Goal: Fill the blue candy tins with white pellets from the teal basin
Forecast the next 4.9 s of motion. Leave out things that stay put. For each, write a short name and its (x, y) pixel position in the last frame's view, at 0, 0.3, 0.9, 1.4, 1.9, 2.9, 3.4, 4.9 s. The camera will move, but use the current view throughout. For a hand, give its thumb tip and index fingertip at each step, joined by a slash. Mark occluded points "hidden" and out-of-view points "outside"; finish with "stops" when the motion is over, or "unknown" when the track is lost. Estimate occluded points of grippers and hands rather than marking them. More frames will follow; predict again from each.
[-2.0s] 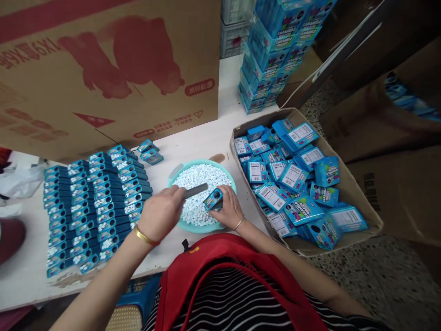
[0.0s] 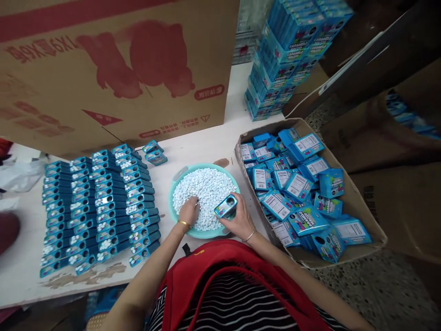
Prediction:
metal scoop: (196, 201) (200, 203) (211, 203) (193, 205) (194, 209) (224, 197) (221, 188) (201, 205)
blue candy tin: (225, 206) (226, 207) (220, 206) (229, 205) (224, 207) (217, 212) (215, 199) (155, 163)
left hand: (199, 205)/(200, 201) (198, 206)/(198, 202) (201, 211)/(200, 210) (187, 211)/(189, 208) (188, 217)/(189, 210) (213, 209)/(213, 211) (213, 204)/(212, 195) (202, 208)/(205, 204)
right hand: (220, 215)/(230, 194) (220, 215)/(230, 194) (214, 215)/(219, 193) (223, 214)/(232, 192) (220, 216)/(227, 194) (207, 219)/(213, 195) (206, 208)/(218, 182) (248, 203)/(247, 197)

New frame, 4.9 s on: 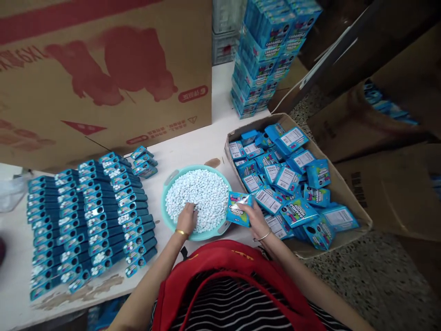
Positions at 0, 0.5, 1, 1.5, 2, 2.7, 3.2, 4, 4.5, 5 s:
metal scoop: (194, 208) (191, 209) (189, 208) (197, 209) (175, 204) (190, 205) (198, 207) (194, 202) (192, 204) (204, 206)
blue candy tin: (239, 209) (222, 204) (221, 201) (209, 204) (222, 197) (221, 196) (206, 202) (221, 194) (220, 197) (209, 203)
left hand: (196, 211)/(199, 207) (195, 212)/(195, 207) (183, 215)/(184, 208) (186, 214)/(188, 213) (165, 212)/(168, 210) (185, 212)/(186, 205) (186, 211)/(194, 205) (192, 210)/(197, 205) (184, 213)/(186, 207) (191, 210)/(199, 205)
right hand: (238, 203)/(238, 196) (219, 197)/(220, 188) (220, 210)/(220, 197) (214, 211)/(207, 200) (222, 193)/(223, 184) (221, 203)/(223, 193) (213, 209)/(207, 198) (220, 202)/(222, 192) (221, 205)/(221, 194) (216, 209)/(208, 199)

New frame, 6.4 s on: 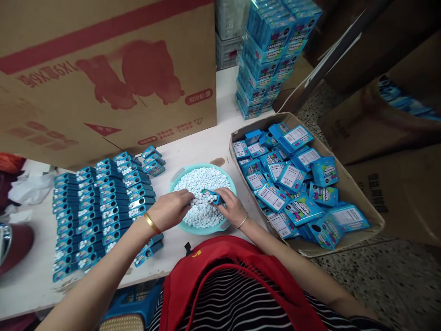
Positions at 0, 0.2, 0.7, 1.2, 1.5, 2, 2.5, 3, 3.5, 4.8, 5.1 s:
metal scoop: (200, 200) (201, 201) (210, 191) (153, 166) (154, 168) (189, 214) (197, 203) (202, 197) (199, 192) (207, 196) (190, 185)
blue candy tin: (211, 197) (208, 199) (208, 199) (156, 171) stops
blue candy tin: (270, 197) (270, 197) (270, 197) (270, 197) (271, 179) (243, 216) (236, 202) (219, 194) (217, 195) (214, 196) (217, 195)
left hand: (190, 205)/(193, 204) (189, 204)/(193, 207) (202, 202)/(202, 196) (154, 174)/(150, 172) (157, 177)/(154, 172) (186, 220)/(188, 219) (195, 207)/(197, 201) (192, 203)/(195, 200) (183, 199)/(187, 198) (194, 199)/(198, 203) (177, 190)/(181, 190)
right hand: (217, 203)/(211, 193) (213, 205)/(210, 195) (210, 204)/(211, 191) (258, 195)/(266, 174) (259, 186)/(272, 160) (251, 199)/(233, 201) (233, 208)/(236, 198) (219, 200)/(216, 189) (218, 200)/(214, 190) (223, 201)/(214, 190) (225, 201)/(217, 190)

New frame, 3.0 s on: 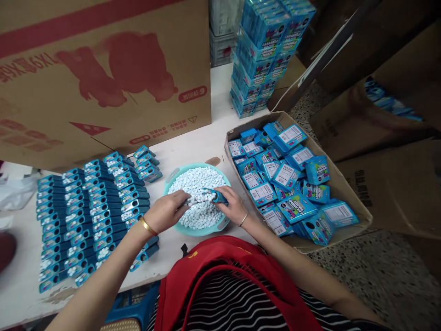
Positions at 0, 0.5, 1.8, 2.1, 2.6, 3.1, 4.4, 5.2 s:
metal scoop: (198, 199) (195, 195) (204, 199) (186, 187) (193, 196) (198, 198) (196, 207) (205, 199)
blue candy tin: (215, 195) (214, 196) (210, 197) (214, 196) (224, 193) (215, 196) (225, 193) (210, 200)
left hand: (188, 206)/(191, 202) (179, 201)/(183, 201) (190, 202)/(194, 206) (173, 193)/(177, 192) (194, 200)/(198, 195) (188, 206)/(191, 200) (191, 210)/(193, 204) (188, 203)/(202, 196)
right hand: (216, 201)/(212, 191) (214, 201)/(210, 191) (220, 202)/(211, 191) (221, 202)/(214, 191) (224, 199)/(223, 189) (222, 202)/(215, 191) (222, 199)/(223, 189) (215, 204)/(209, 194)

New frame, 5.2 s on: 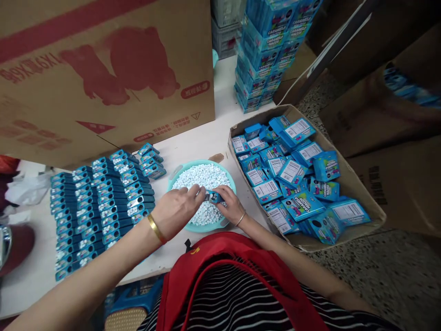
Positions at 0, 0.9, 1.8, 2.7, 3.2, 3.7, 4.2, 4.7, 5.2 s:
metal scoop: (207, 196) (156, 161) (188, 206) (198, 202) (199, 199) (202, 196) (196, 200) (196, 198) (203, 194)
blue candy tin: (213, 197) (161, 168) (157, 174) stops
blue candy tin: (292, 173) (288, 170) (247, 187) (223, 187) (217, 194) (212, 194) (221, 189) (222, 188) (212, 193)
left hand: (190, 199)/(204, 193) (155, 173)/(152, 168) (183, 213)/(185, 211) (195, 207)/(195, 202) (189, 207)/(192, 202) (191, 201)/(196, 204) (194, 204)/(198, 201) (188, 205)/(190, 199) (195, 199)/(197, 205)
right hand: (218, 201)/(211, 191) (274, 168)/(302, 161) (252, 183)/(238, 181) (220, 190)/(223, 182) (226, 200)/(217, 190) (223, 201)/(211, 190) (226, 195)/(221, 185) (229, 195)/(223, 184) (223, 200)/(213, 188)

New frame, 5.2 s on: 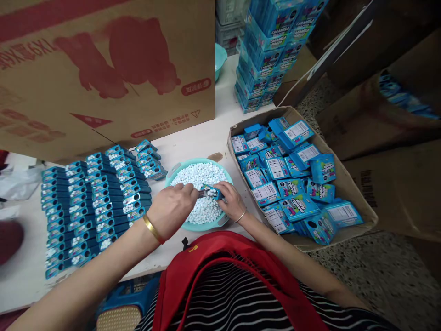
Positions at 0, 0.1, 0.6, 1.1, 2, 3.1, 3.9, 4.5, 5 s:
metal scoop: (202, 193) (203, 193) (194, 200) (194, 200) (200, 196) (197, 198) (203, 187) (145, 171) (160, 177)
blue candy tin: (211, 192) (212, 192) (223, 185) (223, 186) (208, 193) (225, 186) (209, 195) (151, 177) (156, 176)
blue candy tin: (277, 168) (277, 168) (277, 168) (277, 168) (277, 168) (277, 168) (277, 168) (277, 168) (267, 155)
left hand: (194, 198)/(196, 204) (188, 198)/(193, 203) (195, 205)/(197, 202) (188, 205)/(190, 200) (188, 202)/(192, 202) (187, 204)/(189, 199) (192, 206)/(194, 184) (150, 180)/(145, 177) (158, 187)/(156, 181)
right hand: (222, 199)/(211, 187) (222, 199)/(212, 186) (227, 191)/(225, 181) (227, 192)/(224, 182) (220, 200)/(210, 188) (228, 192)/(226, 181) (209, 202)/(208, 190) (263, 165)/(282, 157) (253, 168)/(280, 145)

